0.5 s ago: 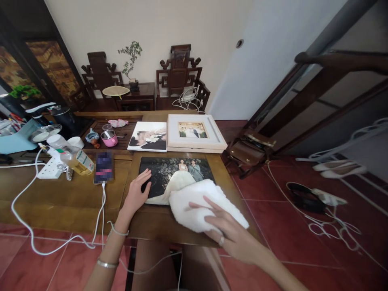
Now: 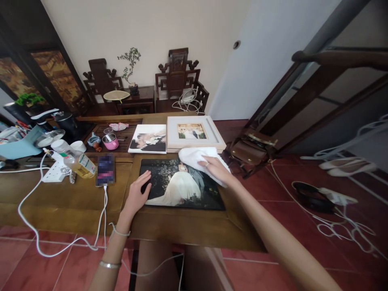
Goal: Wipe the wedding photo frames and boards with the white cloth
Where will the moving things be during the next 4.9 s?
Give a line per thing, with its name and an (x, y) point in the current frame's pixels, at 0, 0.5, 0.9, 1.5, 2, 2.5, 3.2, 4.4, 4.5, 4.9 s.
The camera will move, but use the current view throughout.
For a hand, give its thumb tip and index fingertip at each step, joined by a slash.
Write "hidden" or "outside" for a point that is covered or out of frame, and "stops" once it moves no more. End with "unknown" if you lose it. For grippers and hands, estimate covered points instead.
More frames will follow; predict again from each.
white cloth: (202, 162) (215, 212) (201, 165) (199, 202) (191, 167) (188, 183) (186, 208) (197, 178) (194, 171) (167, 199)
left hand: (151, 184)/(155, 175) (151, 184)/(155, 176) (151, 184)/(155, 176) (151, 184)/(155, 176) (151, 184)/(155, 176) (151, 184)/(155, 176) (151, 184)/(155, 176) (152, 184)/(155, 176) (151, 184)/(154, 174) (139, 179)/(145, 168)
right hand: (199, 163)/(194, 165) (220, 236)/(214, 231) (195, 167)/(191, 169) (200, 224)/(196, 225) (181, 176)/(177, 176) (183, 199)/(179, 198) (184, 229)/(177, 230) (189, 188)/(184, 187) (181, 180)/(177, 177) (163, 227)/(155, 225)

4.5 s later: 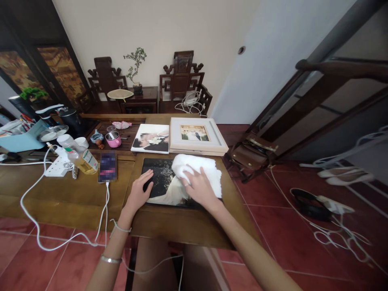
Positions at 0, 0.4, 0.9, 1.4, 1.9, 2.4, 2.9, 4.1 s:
white cloth: (196, 171) (169, 198) (181, 169) (185, 165) (202, 197) (203, 165) (213, 206) (208, 208)
left hand: (154, 182)/(156, 173) (142, 177)/(148, 167) (155, 184)/(158, 174) stops
right hand: (183, 180)/(179, 177) (165, 226)/(156, 223) (170, 170)/(167, 169) (178, 166)/(174, 164) (201, 216)/(201, 222) (196, 167)/(192, 166) (210, 224)/(208, 229) (206, 228)/(204, 231)

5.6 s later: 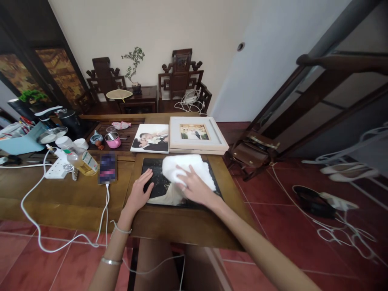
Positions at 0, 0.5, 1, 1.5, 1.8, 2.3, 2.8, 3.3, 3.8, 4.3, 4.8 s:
white cloth: (187, 171) (183, 178) (181, 180) (187, 173) (173, 174) (204, 198) (176, 168) (208, 165) (212, 207) (203, 164) (199, 201)
left hand: (153, 183)/(156, 172) (154, 183)/(156, 173) (153, 183)/(156, 173) (154, 183)/(156, 173) (147, 179)/(150, 168) (154, 184)/(154, 170) (155, 185)/(158, 175) stops
right hand: (178, 184)/(173, 183) (175, 191)/(171, 190) (172, 196)/(167, 194) (176, 184)/(172, 182) (163, 189)/(158, 186) (201, 217)/(199, 221) (165, 168)/(162, 166) (195, 165)/(191, 164) (210, 228)/(207, 231) (196, 166)/(192, 165) (196, 218)/(193, 218)

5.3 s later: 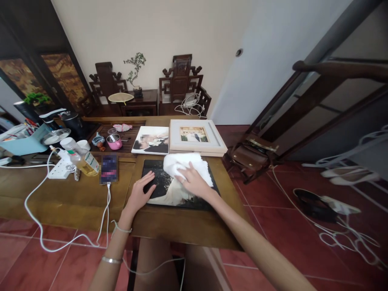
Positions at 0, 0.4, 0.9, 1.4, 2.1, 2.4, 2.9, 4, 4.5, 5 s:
white cloth: (187, 168) (186, 200) (179, 171) (191, 180) (181, 199) (180, 172) (193, 166) (206, 170) (200, 190) (180, 179)
right hand: (177, 177)/(173, 177) (184, 220)/(179, 222) (168, 182)/(163, 180) (182, 191)/(179, 192) (179, 220)/(174, 222) (169, 172)/(165, 171) (185, 167)/(182, 168) (198, 177)/(195, 179) (194, 204)/(194, 207) (172, 194)/(167, 194)

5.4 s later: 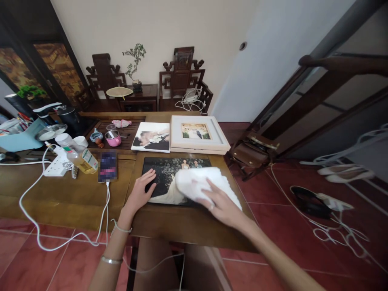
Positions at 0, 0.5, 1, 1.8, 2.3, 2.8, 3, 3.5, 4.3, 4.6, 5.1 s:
white cloth: (205, 186) (186, 180) (187, 169) (184, 168) (187, 164) (216, 199) (213, 190) (184, 194) (248, 210) (262, 201) (266, 189)
dark wedding photo board with white back and stand: (181, 182) (181, 182) (181, 182) (181, 182) (181, 182) (181, 186) (179, 187) (185, 199) (206, 193) (191, 193) (177, 189)
left hand: (156, 184)/(159, 175) (156, 184)/(159, 174) (152, 180)/(158, 173) (156, 185)/(160, 176) (156, 185)/(159, 175) (140, 174)/(138, 164) (127, 171)/(130, 164) (105, 179)/(131, 161) (160, 189)/(159, 187) (148, 183)/(148, 182) (143, 174)/(142, 174)
right hand: (198, 198)/(197, 202) (178, 195)/(173, 194) (175, 178)/(171, 176) (172, 170)/(170, 167) (179, 165)/(175, 165) (208, 212)/(209, 218) (198, 198)/(193, 200) (174, 230)/(166, 225) (244, 186)/(242, 179) (287, 192)/(260, 187) (257, 212)/(259, 221)

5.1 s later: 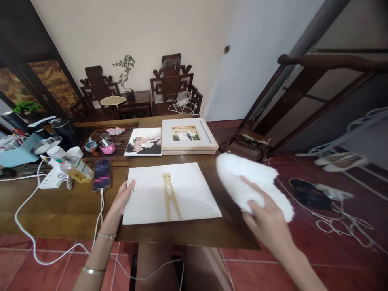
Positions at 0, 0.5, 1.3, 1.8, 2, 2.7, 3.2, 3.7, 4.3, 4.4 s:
white cloth: (252, 185) (210, 188) (205, 181) (194, 172) (206, 203) (195, 175) (197, 181) (200, 188) (194, 166) (194, 169)
left hand: (137, 180)/(137, 180) (142, 180)/(137, 179) (147, 190)/(145, 175) stops
right hand: (245, 208)/(247, 218) (211, 208)/(200, 207) (207, 201)/(192, 196) (195, 191)/(181, 185) (211, 227)/(192, 222) (194, 193)/(182, 188) (197, 199)/(186, 195) (196, 208)/(188, 207) (186, 177)/(182, 177) (187, 182)/(182, 181)

